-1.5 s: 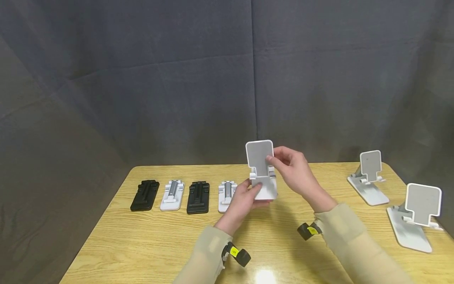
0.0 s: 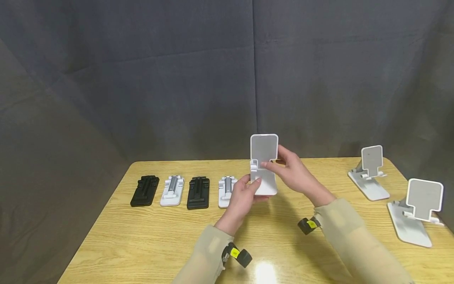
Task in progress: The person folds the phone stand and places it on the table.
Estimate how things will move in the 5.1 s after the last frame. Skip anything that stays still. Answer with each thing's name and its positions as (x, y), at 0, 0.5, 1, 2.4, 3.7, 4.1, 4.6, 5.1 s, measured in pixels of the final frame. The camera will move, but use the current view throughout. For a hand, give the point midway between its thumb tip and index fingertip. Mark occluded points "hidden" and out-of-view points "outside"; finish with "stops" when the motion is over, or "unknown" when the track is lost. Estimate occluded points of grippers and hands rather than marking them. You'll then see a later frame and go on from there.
white folding phone stand: (264, 164) (266, 168) (266, 169) (267, 172) (261, 174) (257, 174) stops
left hand: (260, 175) (263, 177) (263, 177) (263, 178) (250, 167) (247, 165) (250, 165) (250, 167)
right hand: (262, 157) (264, 154) (261, 153) (270, 140) (265, 148) (264, 152) (259, 162) (259, 168)

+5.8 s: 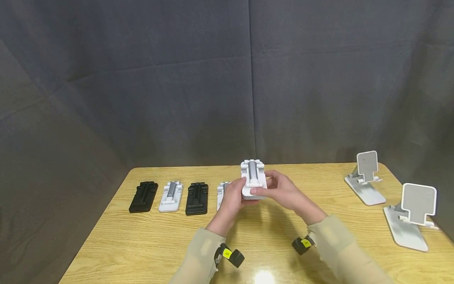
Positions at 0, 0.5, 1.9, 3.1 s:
white folding phone stand: (253, 178) (255, 179) (257, 192) (255, 203)
left hand: (249, 177) (251, 178) (252, 190) (246, 197)
right hand: (256, 180) (256, 184) (297, 163) (361, 156)

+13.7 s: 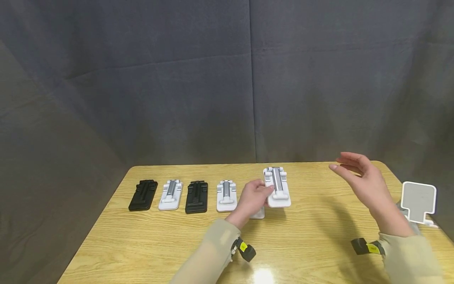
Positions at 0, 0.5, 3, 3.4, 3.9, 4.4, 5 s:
white folding phone stand: (277, 187) (280, 196) (286, 200) stops
white folding phone stand: (416, 211) (416, 211) hidden (386, 199) (370, 184) (347, 178) (313, 168)
right hand: (331, 159) (381, 159) unknown

